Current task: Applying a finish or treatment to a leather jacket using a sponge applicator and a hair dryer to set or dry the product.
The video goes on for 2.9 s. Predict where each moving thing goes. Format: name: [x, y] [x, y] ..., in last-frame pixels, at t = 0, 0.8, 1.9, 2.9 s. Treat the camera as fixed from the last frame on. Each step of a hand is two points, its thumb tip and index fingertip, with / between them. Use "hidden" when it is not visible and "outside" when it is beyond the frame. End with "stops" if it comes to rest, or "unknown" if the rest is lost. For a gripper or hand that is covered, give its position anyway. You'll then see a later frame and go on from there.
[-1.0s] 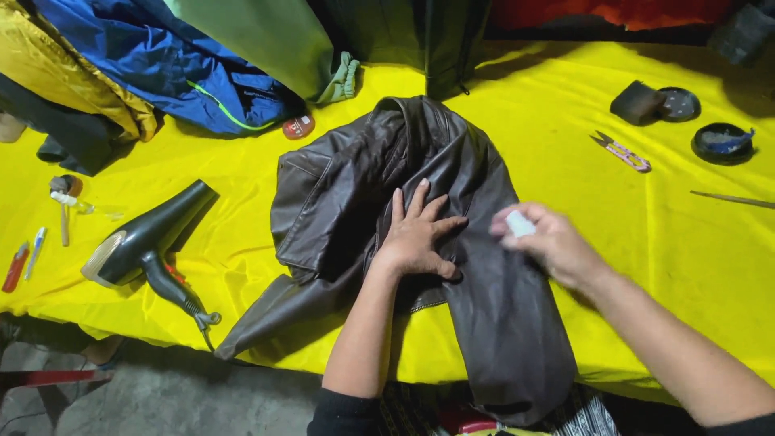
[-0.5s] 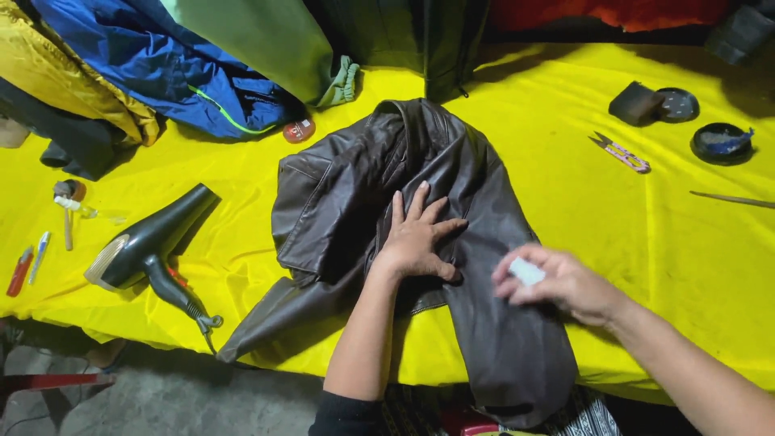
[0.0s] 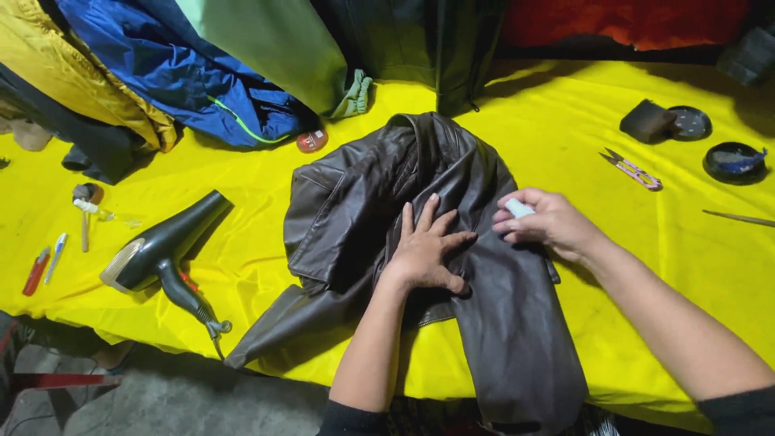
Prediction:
small white spray bottle: [519, 210] [520, 175] [506, 229] [504, 311]
left hand: [463, 291]/[474, 237] [462, 291]/[474, 237] [470, 292]/[475, 235] [474, 263]/[475, 233]
right hand: [508, 225]/[504, 203] [509, 192]/[502, 166] [493, 252]/[479, 225] [498, 326]/[487, 301]

